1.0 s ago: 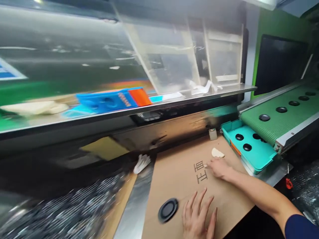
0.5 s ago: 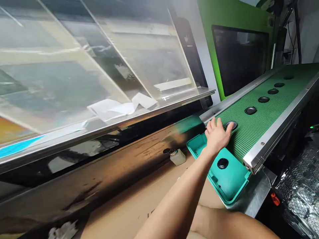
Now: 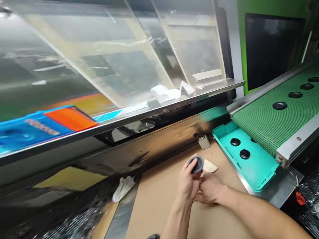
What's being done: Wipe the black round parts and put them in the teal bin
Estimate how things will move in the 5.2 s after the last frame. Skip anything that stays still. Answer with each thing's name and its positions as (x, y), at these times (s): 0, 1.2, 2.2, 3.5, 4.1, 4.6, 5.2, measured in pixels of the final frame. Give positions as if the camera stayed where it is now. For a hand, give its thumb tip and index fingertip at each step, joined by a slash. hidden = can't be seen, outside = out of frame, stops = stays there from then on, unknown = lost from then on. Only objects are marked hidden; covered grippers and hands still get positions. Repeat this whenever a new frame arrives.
black round part: (196, 165) (183, 188) (188, 187) (175, 190) (177, 190) (178, 191) (186, 195)
cream round sponge pad: (210, 166) (188, 176) (193, 177) hidden (216, 158) stops
small white cloth: hidden (213, 174) (213, 174) (205, 159) (203, 132) (190, 180) (199, 182)
left hand: (199, 159)/(199, 156) (182, 183)/(189, 178) (184, 181)/(191, 177) (170, 185)/(182, 179) (168, 182)/(184, 178) (171, 182)/(189, 182) (185, 181)/(197, 194)
right hand: (192, 196)/(198, 193) (190, 192)/(183, 184) (193, 182)/(191, 180) (201, 159)/(203, 160) (203, 133)/(203, 132) (186, 180)/(186, 181) (195, 184)/(195, 188)

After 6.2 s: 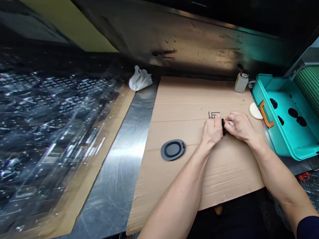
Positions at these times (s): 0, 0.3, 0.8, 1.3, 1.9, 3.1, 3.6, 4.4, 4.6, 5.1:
black round part: (223, 127) (222, 126) (214, 120) (213, 118) (216, 118) (194, 105) (192, 104) stops
black round part: hidden hidden hidden hidden hidden outside outside (209, 117) (214, 118) (220, 115)
cream round sponge pad: (256, 111) (256, 111) (256, 111) (256, 111) (256, 111) (256, 111) (256, 111) (256, 111) (256, 105) (217, 117)
small white cloth: (230, 123) (229, 122) (239, 114) (228, 111) hidden hidden hidden (239, 126) stops
left hand: (221, 114)/(224, 131) (219, 113)/(224, 129) (207, 112)/(220, 117) (205, 110)/(218, 111) (213, 111)/(221, 110) (198, 98)/(189, 98) outside (209, 108)/(219, 108) (215, 112)/(221, 109) (212, 110)/(221, 107)
right hand: (227, 122)/(225, 125) (226, 121)/(224, 124) (232, 114)/(229, 116) (229, 112)/(227, 110) (222, 119)/(220, 121) (227, 119)/(227, 120) unknown

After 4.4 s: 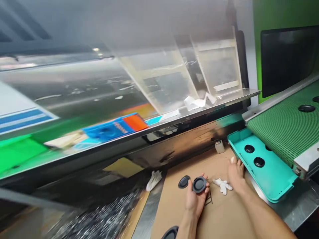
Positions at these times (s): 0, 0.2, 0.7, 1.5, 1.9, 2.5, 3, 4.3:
black round part: (199, 185) (205, 183) (209, 178) (203, 181) (201, 182) (203, 180) (206, 185) (212, 190)
cream round sponge pad: (233, 160) (226, 158) (194, 188) (213, 166) (213, 171) (218, 168) stops
small white cloth: (223, 186) (223, 186) (223, 186) (223, 186) (223, 186) (218, 177) hidden hidden
left hand: (193, 179)/(202, 174) (200, 179)/(205, 174) (198, 179)/(203, 173) (193, 181)/(200, 173) (191, 183)/(199, 174) (192, 181)/(199, 175) (193, 177)/(207, 179) (204, 177)/(215, 188)
right hand: (234, 164)/(231, 161) (226, 162)/(225, 157) (203, 187)/(199, 180) (218, 168)/(218, 165) (218, 177)/(221, 174) (220, 178)/(221, 174) (210, 178)/(208, 178) (213, 183)/(215, 188)

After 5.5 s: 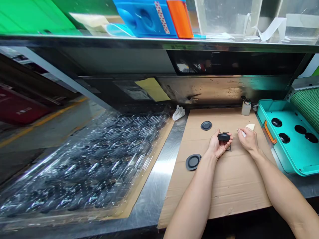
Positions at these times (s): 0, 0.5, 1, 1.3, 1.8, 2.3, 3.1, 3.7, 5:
black round part: (224, 137) (227, 139) (231, 142) (228, 141) (209, 156) (191, 177) (193, 185) (187, 168) (226, 180)
small white cloth: (242, 133) (239, 135) (237, 139) (245, 132) (249, 132) stops
left hand: (220, 131)/(231, 134) (221, 133)/(232, 135) (226, 132)/(234, 137) (222, 134)/(233, 137) (216, 154)/(214, 154) (194, 179)/(197, 181) (196, 184)/(179, 187) (183, 161)/(181, 159) (230, 193)/(235, 179)
right hand: (239, 130)/(238, 131) (235, 133)/(234, 131) (235, 138)/(235, 139) (243, 131)/(243, 132) (247, 130)/(246, 131) stops

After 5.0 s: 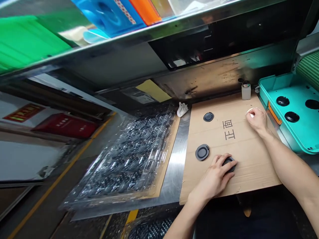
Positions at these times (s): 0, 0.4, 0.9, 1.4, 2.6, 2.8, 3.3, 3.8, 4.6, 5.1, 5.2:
black round part: (229, 164) (215, 164) (214, 163) (201, 156) hidden hidden hidden hidden (192, 149) stops
black round part: hidden hidden hidden hidden outside outside outside (288, 90) (228, 123) (223, 124) (224, 125)
cream round sponge pad: (251, 111) (251, 111) (251, 111) (251, 111) (251, 111) (250, 112) hidden hidden (229, 114) (223, 119) (225, 119)
small white cloth: (251, 115) (250, 115) (251, 115) (251, 115) (249, 133) stops
left hand: (234, 175)/(238, 163) (203, 154)/(223, 155) (200, 154)/(221, 153) (208, 156)/(200, 145) unknown
right hand: (249, 115)/(248, 115) (249, 114)/(248, 115) (249, 114)/(248, 114) (249, 114)/(248, 115) (238, 118)/(240, 121) (244, 119)/(247, 116) unknown

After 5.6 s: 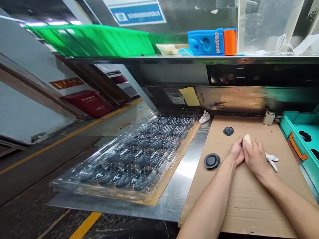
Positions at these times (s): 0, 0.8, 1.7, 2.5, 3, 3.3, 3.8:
black round part: (243, 143) (247, 143) (245, 146) (250, 157) (250, 155) (250, 156) (243, 147)
cream round sponge pad: (247, 141) (261, 136) (269, 138) stops
small white cloth: (272, 161) (272, 161) (251, 143) hidden hidden hidden (268, 161)
left hand: (243, 137)/(250, 137) (241, 136)/(248, 137) (237, 135)/(251, 143) (252, 139)/(257, 155) (252, 140)/(257, 155) (252, 140)/(257, 154) (238, 139)/(250, 144)
right hand: (247, 146)/(244, 139) (259, 140)/(262, 131) (254, 142)/(251, 144) (253, 149)/(254, 154) (253, 150)/(255, 156) (254, 150)/(256, 157) (258, 144)/(262, 154)

